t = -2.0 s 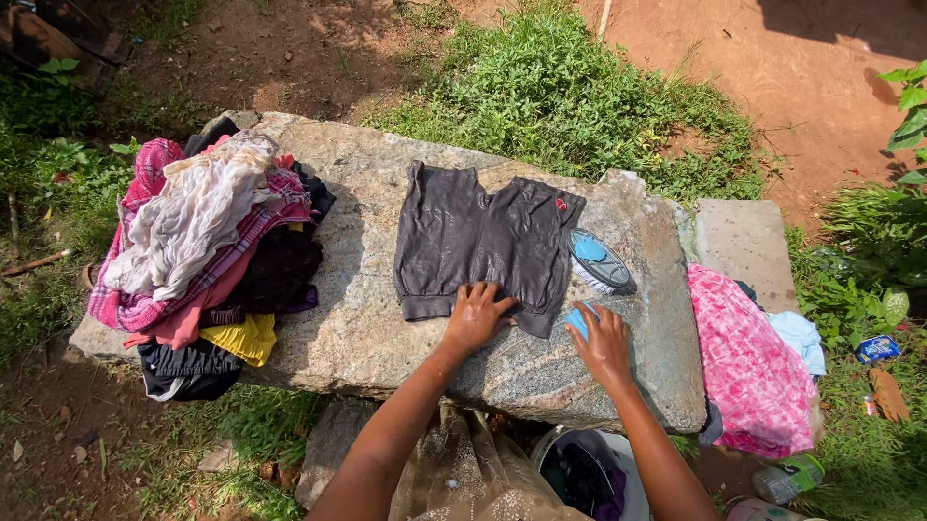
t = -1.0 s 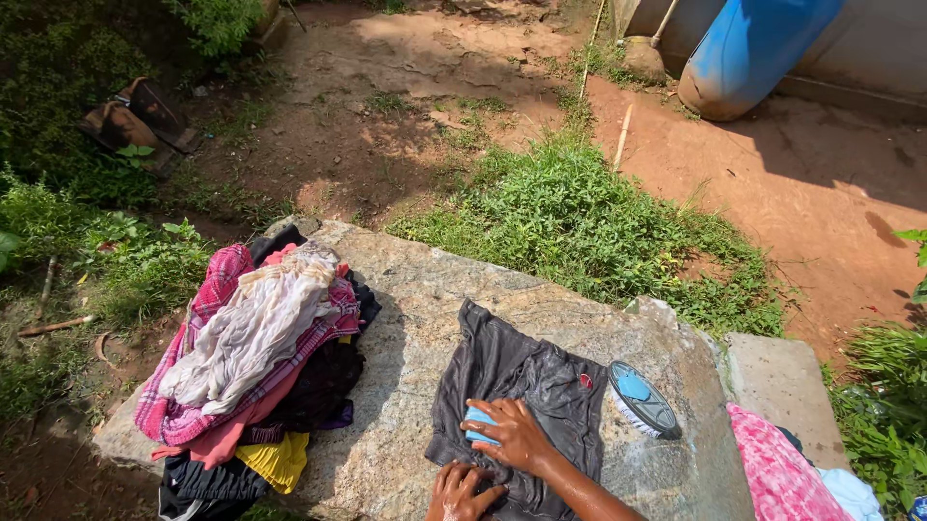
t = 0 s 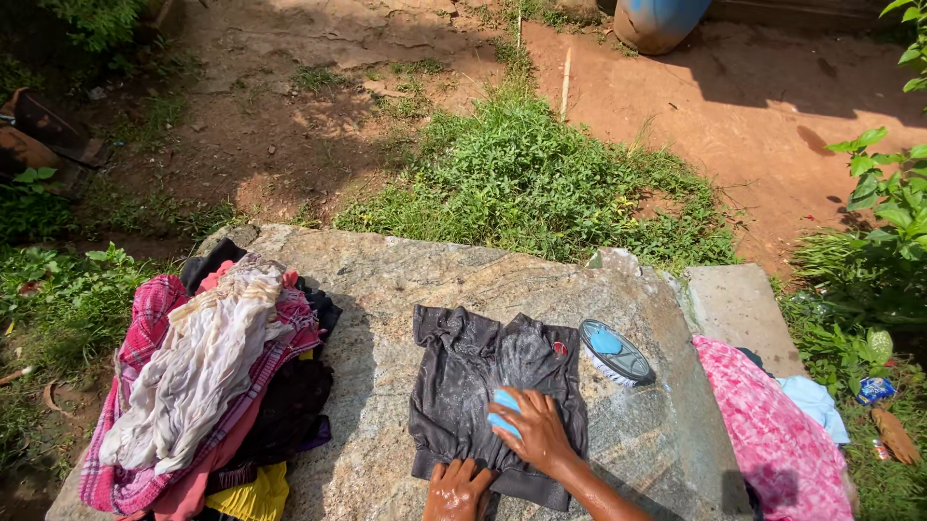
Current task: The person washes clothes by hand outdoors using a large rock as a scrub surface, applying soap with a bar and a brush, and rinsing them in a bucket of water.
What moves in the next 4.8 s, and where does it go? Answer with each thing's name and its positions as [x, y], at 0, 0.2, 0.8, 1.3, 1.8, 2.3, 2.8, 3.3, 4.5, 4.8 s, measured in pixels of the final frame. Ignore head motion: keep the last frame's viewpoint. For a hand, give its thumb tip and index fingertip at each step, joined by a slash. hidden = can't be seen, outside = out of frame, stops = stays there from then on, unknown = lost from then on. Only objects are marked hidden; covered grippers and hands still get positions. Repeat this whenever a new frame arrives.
dark gray shorts: [495, 398] [494, 391] [498, 408] [510, 402] [521, 442] [504, 416] [490, 400] [497, 394] [507, 239] [477, 296]
blue soap bar: [505, 411] [539, 371] [661, 459] stops
gray and blue oval scrub brush: [616, 353] [616, 353] [603, 351] [462, 473] [436, 368] [436, 310] [507, 421] [556, 381] [640, 458] [642, 440]
left hand: [489, 490]/[493, 473] [485, 486]/[495, 464] [474, 501]/[470, 467] outside outside outside outside/[479, 517] outside/[536, 441] [427, 246]/[444, 231] [452, 376]/[443, 343]
right hand: [502, 426]/[496, 403] [525, 389]/[524, 367] [585, 368]/[595, 335] [469, 454]/[447, 421] [437, 381]/[424, 353] [435, 336]/[432, 303] [504, 455]/[491, 420] [540, 407]/[536, 372] [593, 459]/[616, 430] [603, 440]/[623, 410]

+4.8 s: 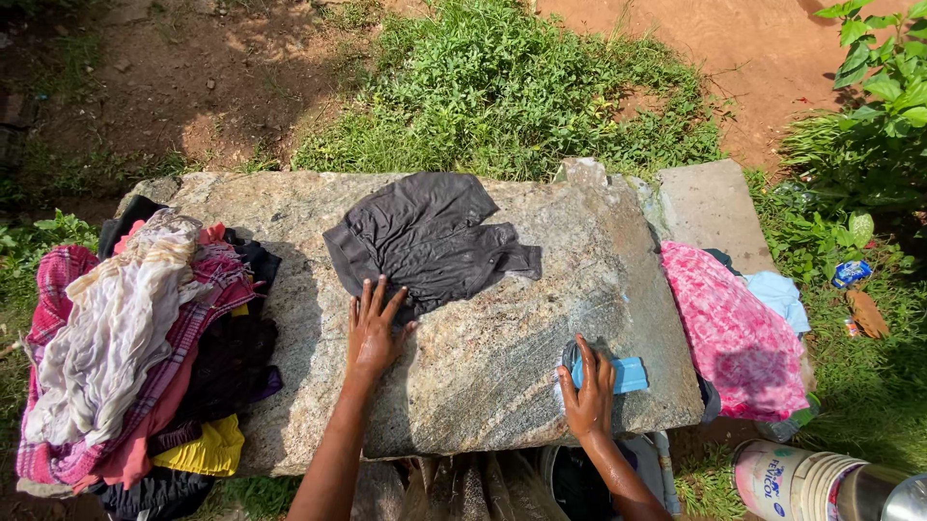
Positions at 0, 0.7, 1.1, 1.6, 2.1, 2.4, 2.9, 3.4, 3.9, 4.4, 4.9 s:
dark gray shorts: [427, 243] [459, 334] [459, 339] [450, 334] [402, 375] [404, 313] [406, 322] [417, 358] [425, 355] [435, 375] [439, 391]
gray and blue oval scrub brush: [578, 369] [503, 258] [471, 239] [550, 265] [593, 289] stops
left hand: [409, 325]/[397, 294] [449, 445]/[453, 436] [471, 446]/[451, 445] [382, 404]/[370, 398] [461, 375]/[456, 361] [454, 279]/[450, 252] [465, 296]/[454, 273] [428, 335]/[420, 329] [425, 343]/[419, 331] [429, 353]/[425, 350] [399, 405]/[381, 385]
right hand: [562, 370]/[580, 340] [488, 271]/[484, 242] [453, 246]/[451, 222] [533, 271]/[535, 250] [472, 356]/[474, 353] [458, 278]/[458, 259] [471, 296]/[468, 276] [448, 329]/[453, 328] [435, 348]/[442, 343] [443, 361]/[450, 357] [479, 395]/[497, 377]

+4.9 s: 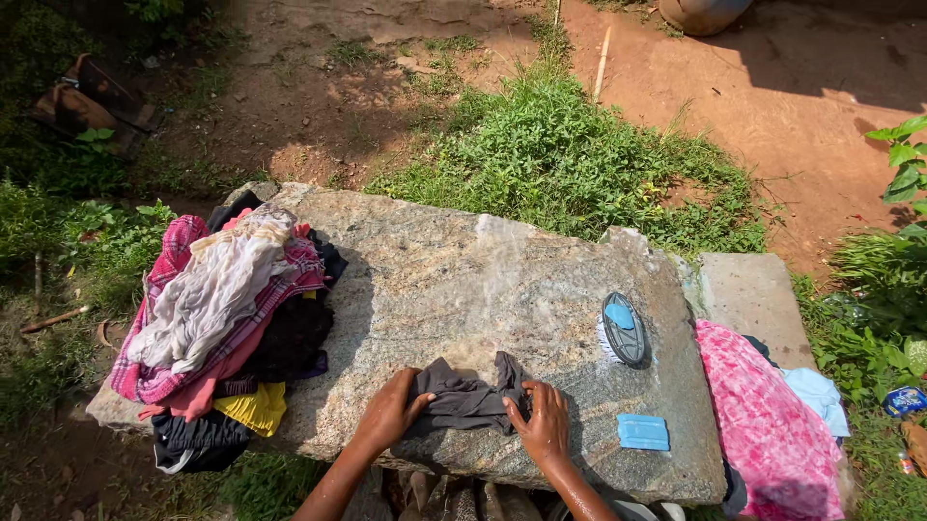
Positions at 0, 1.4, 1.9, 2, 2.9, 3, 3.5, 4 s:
dark gray shorts: [466, 397] [238, 296] [230, 292] stops
right hand: [508, 400]/[527, 386] [561, 427]/[560, 419] [573, 429]/[570, 423] [574, 429]/[571, 423] [581, 420]/[578, 416] stops

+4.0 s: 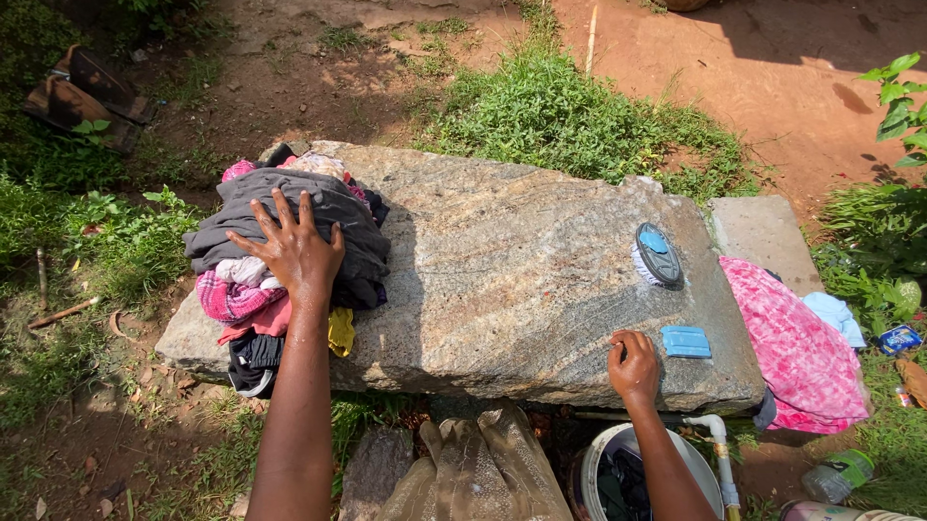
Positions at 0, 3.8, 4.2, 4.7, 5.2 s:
blue soap bar: [687, 342] [687, 342] [687, 342] [687, 342] [713, 346]
dark green garment: hidden [659, 498] outside [596, 243] [570, 296]
left hand: [334, 232]/[302, 194] [559, 337]/[551, 299] [808, 434]/[790, 360] [575, 294]/[537, 241] [558, 358]/[510, 297]
right hand: [617, 343]/[614, 342] [683, 509]/[677, 511] outside [710, 229]/[720, 210] [697, 333]/[706, 338]

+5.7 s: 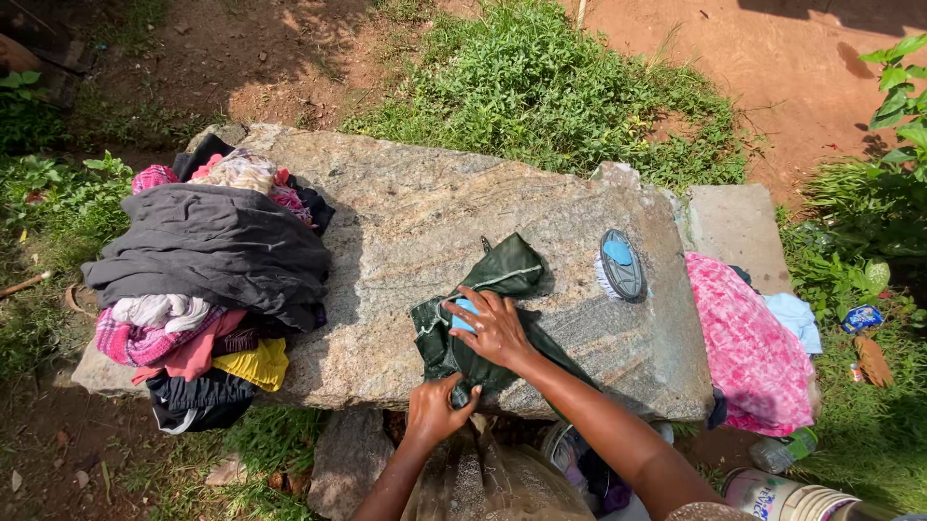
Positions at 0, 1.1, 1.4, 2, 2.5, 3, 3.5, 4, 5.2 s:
blue soap bar: [465, 314] [519, 248] [499, 290] [633, 368] [643, 372] [638, 361] [485, 266] [493, 234] [506, 259]
dark green garment: [490, 321] [506, 335] [509, 354] [570, 278] [693, 80] [504, 253] [491, 305] [497, 307] [499, 312]
left hand: [477, 391]/[462, 382] [466, 414]/[461, 392] [464, 411]/[457, 393] [557, 205]/[542, 109] [626, 107]/outside [521, 364]/[512, 314] [512, 395]/[500, 392] [518, 386]/[504, 389] [526, 381]/[501, 351]
right hand: [469, 307]/[468, 282] [512, 257]/[516, 238] [503, 294]/[498, 273] [619, 368]/[631, 347] [626, 369]/[638, 350] [624, 356]/[638, 339] [479, 284]/[474, 264] [474, 259]/[476, 241] [503, 267]/[506, 242]

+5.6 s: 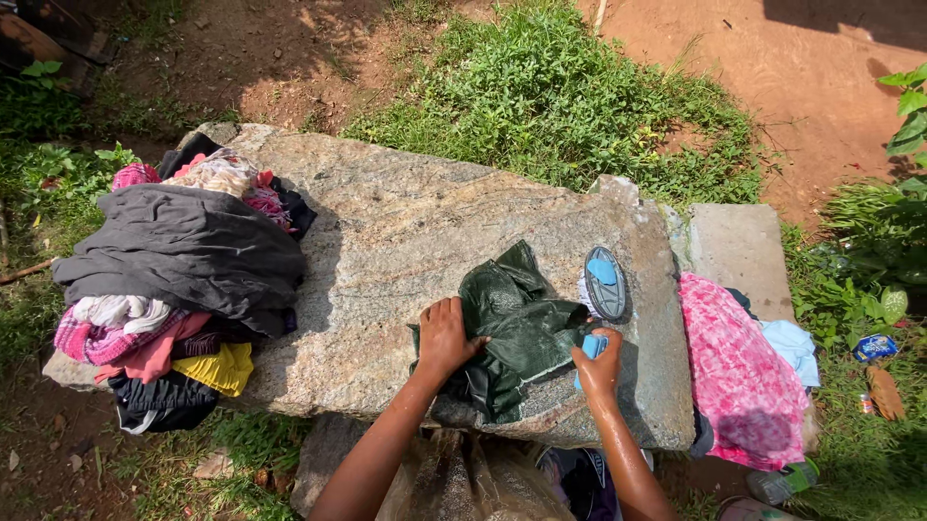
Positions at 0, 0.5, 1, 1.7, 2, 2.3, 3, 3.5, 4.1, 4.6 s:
blue soap bar: [591, 355] [615, 372] [506, 269] [486, 252] [489, 269] [532, 326] [601, 363] [628, 371] [471, 346] [481, 254]
dark green garment: [507, 333] [507, 245] [479, 336] [486, 344] [487, 340] [485, 349] [506, 352] [553, 219] [492, 329] [483, 328]
left hand: [479, 339]/[457, 298] [521, 333]/[540, 322] [489, 415]/[501, 411] [496, 421]/[504, 417] [492, 418]/[502, 415] [490, 414]/[501, 407] [515, 377]/[508, 324] [550, 294]/[553, 271] [496, 406]/[492, 379] [493, 401]/[488, 384]
right hand: [573, 348]/[594, 333] [596, 356]/[615, 339] [483, 289]/[485, 267] [466, 274]/[465, 255] [472, 298]/[470, 281] [513, 339]/[514, 320] [583, 365]/[594, 351] [619, 364]/[626, 352] [471, 333]/[466, 317] [473, 279]/[468, 261]

